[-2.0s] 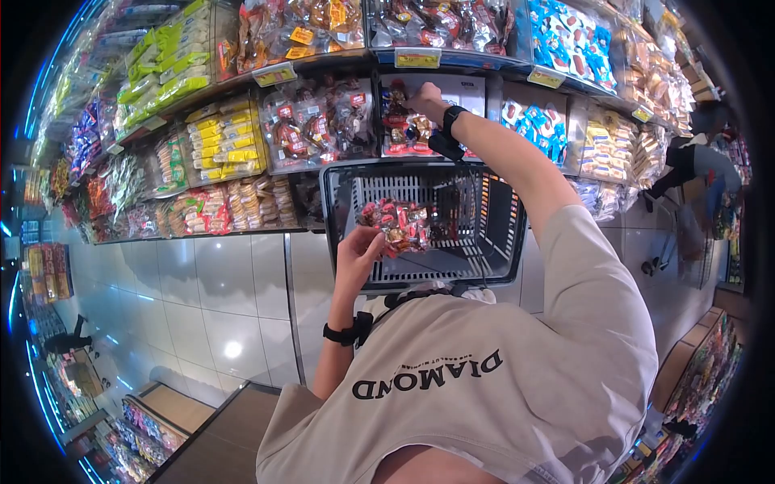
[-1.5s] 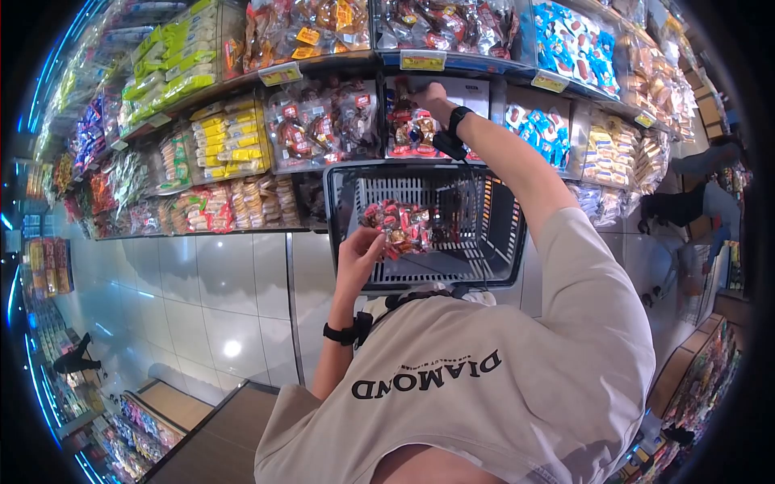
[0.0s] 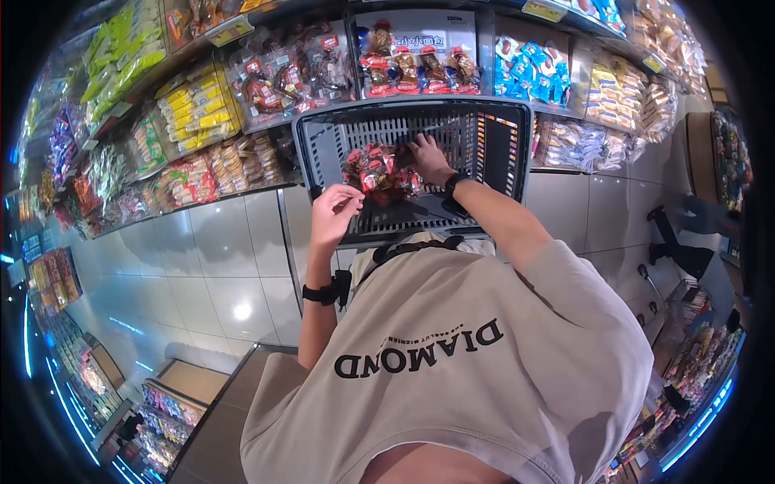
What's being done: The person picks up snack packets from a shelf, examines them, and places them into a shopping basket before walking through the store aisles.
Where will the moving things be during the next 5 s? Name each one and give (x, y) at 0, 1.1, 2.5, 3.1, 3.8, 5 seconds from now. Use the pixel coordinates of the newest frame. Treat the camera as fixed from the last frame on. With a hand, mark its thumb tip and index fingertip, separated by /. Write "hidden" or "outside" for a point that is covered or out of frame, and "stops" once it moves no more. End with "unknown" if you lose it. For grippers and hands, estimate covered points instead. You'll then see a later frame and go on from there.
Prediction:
red-trimmed clear snack packet: (406, 163) (362, 178) (353, 174) (378, 167) (373, 146) (408, 66)
left hand: (357, 200)/(358, 194) (356, 184)/(344, 168) (348, 184)/(336, 169) (362, 171)/(358, 159) (367, 168)/(359, 167) (357, 179)/(353, 173)
right hand: (416, 164)/(412, 145) (371, 128)/(383, 127) (382, 45)/(391, 33) (390, 159)/(388, 165) (382, 131)/(386, 134) (410, 67)/(428, 69)

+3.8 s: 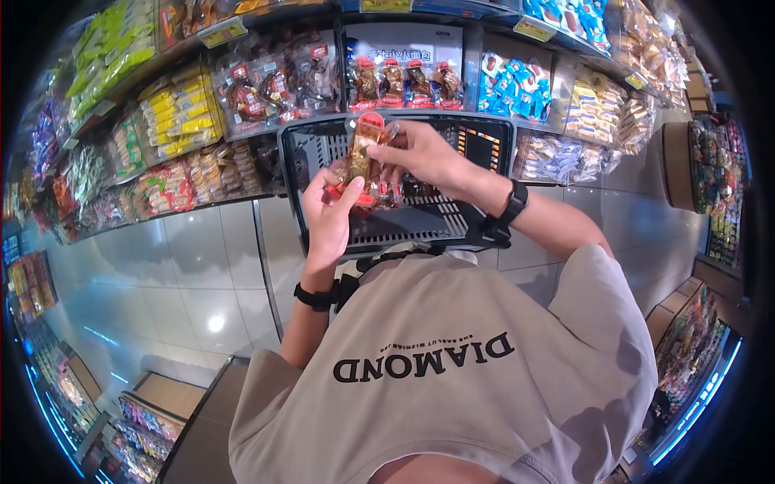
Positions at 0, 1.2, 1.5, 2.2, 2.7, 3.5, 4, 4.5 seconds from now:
red-trimmed clear snack packet: (362, 160) (396, 79) stops
red-trimmed clear snack packet: hidden hidden (354, 178) (366, 178) (404, 179) (397, 181) (363, 153) (437, 71)
left hand: (355, 181)/(347, 180) (341, 192)/(337, 186) (354, 192)/(339, 166) (352, 181)/(348, 183) (360, 189)/(355, 197) (390, 178)/(402, 185) (352, 159)/(365, 146) (364, 170)/(372, 158)
right hand: (373, 145)/(375, 147) (397, 81)/(414, 83) (413, 75)/(412, 76) (413, 192)/(415, 187) (426, 167)/(426, 175) (419, 186)/(420, 178) (406, 165)/(402, 156) (443, 51)/(442, 48)

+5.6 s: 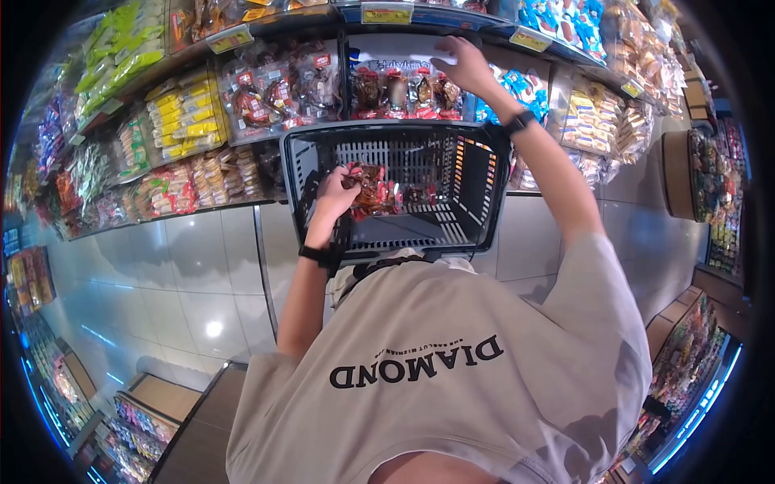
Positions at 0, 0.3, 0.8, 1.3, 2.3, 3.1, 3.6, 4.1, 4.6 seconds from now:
red-trimmed clear snack packet: hidden hidden (361, 184) (371, 186) (448, 191) (433, 185) (401, 228) (415, 220) (422, 201)
left hand: (359, 187)/(348, 173) (365, 194)/(359, 171) (355, 189)/(355, 166) (393, 196)/(396, 185) (418, 198)/(412, 197) (420, 185)/(414, 159) (419, 182)/(410, 194) (446, 183)/(429, 190) (436, 179)/(454, 189)
right hand: (432, 65)/(439, 51) (456, 160)/(453, 159) (450, 206)/(450, 202) (487, 212)/(482, 208) (481, 179)/(470, 181) (474, 201)/(472, 187) (477, 216)/(462, 219) (464, 195)/(466, 183) (450, 181)/(456, 173)

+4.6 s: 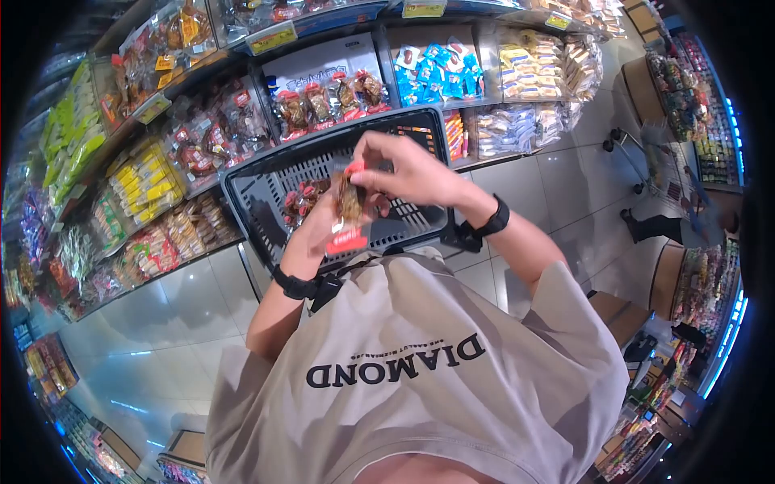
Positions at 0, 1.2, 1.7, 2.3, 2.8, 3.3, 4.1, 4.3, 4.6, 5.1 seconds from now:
red-trimmed clear snack packet: (350, 203) (362, 91) stops
red-trimmed clear snack packet: hidden hidden (356, 199) (353, 208) (304, 180) (294, 88) (285, 78) stops
left hand: (353, 178)/(375, 182) (250, 238)/(254, 234) (286, 228)/(287, 222) (333, 217)/(331, 205) (295, 198)/(297, 197) (249, 175)/(252, 165) (275, 197)/(280, 192) stops
right hand: (357, 177)/(364, 167) (346, 111)/(343, 104) (363, 202)/(358, 184) (362, 197)/(353, 187) (315, 193)/(314, 176) (296, 90)/(299, 90) (289, 75)/(287, 64) (292, 81)/(292, 74) (292, 82)/(294, 76) (293, 83)/(297, 78)

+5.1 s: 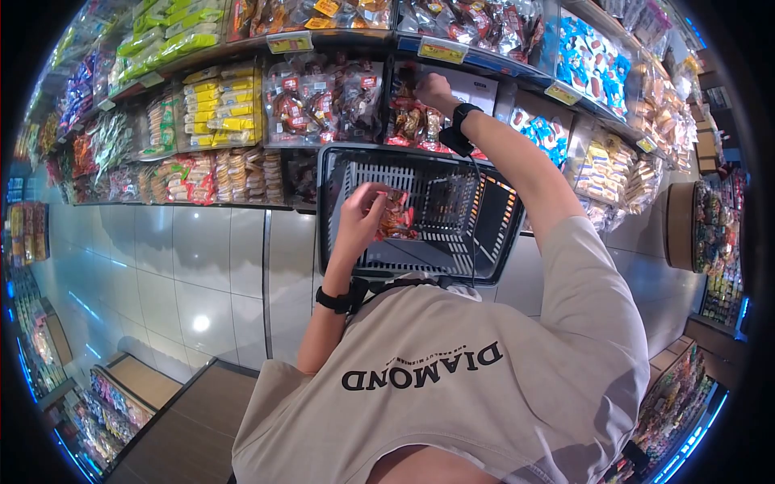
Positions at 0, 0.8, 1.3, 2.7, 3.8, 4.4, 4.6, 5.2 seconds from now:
red-trimmed clear snack packet: hidden (412, 221) (415, 212) (447, 78) (434, 89) stops
red-trimmed clear snack packet: hidden hidden hidden hidden hidden (400, 215) (403, 216) (444, 216)
left hand: (384, 197)/(389, 190) (358, 218)/(360, 214) (373, 222)/(374, 217) (432, 148)/(426, 140) (439, 141)/(431, 128) (375, 220)/(379, 215) (373, 230)/(375, 224) (425, 210)/(424, 207)
right hand: (413, 91)/(417, 88) (410, 222)/(415, 213) (416, 213)/(417, 210) (446, 85)/(454, 75) (450, 92)/(461, 83) (404, 219)/(413, 205) (410, 215)/(415, 209) (467, 208)/(470, 206)

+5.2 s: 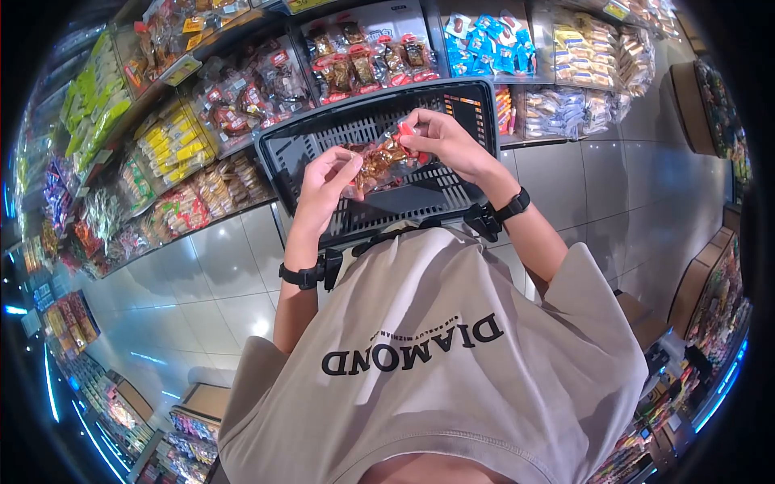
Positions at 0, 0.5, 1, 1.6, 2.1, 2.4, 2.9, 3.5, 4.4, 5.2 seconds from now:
red-trimmed clear snack packet: (381, 160) (374, 153) (351, 149) (374, 77) (390, 10) (388, 15) (387, 15) (383, 23) (365, 28) (365, 28)
red-trimmed clear snack packet: hidden hidden hidden hidden hidden hidden hidden hidden (363, 172) (372, 152)
left hand: (356, 161)/(360, 157) (356, 156)/(360, 139) (352, 163)/(379, 147) (378, 105)/(398, 104) (405, 76)/(386, 75) (408, 73)/(390, 68) (400, 81)/(391, 71) (408, 83)/(387, 84) (314, 110)/(312, 104) (336, 184)/(333, 174)
right hand: (402, 142)/(406, 139) (401, 208)/(388, 195) (397, 140)/(378, 118) (388, 71)/(385, 73) (387, 12)/(389, 1) (382, 17)/(382, 7) (383, 18)/(389, 8) (387, 26)/(397, 7) (390, 125)/(386, 121) (384, 149)/(385, 149)

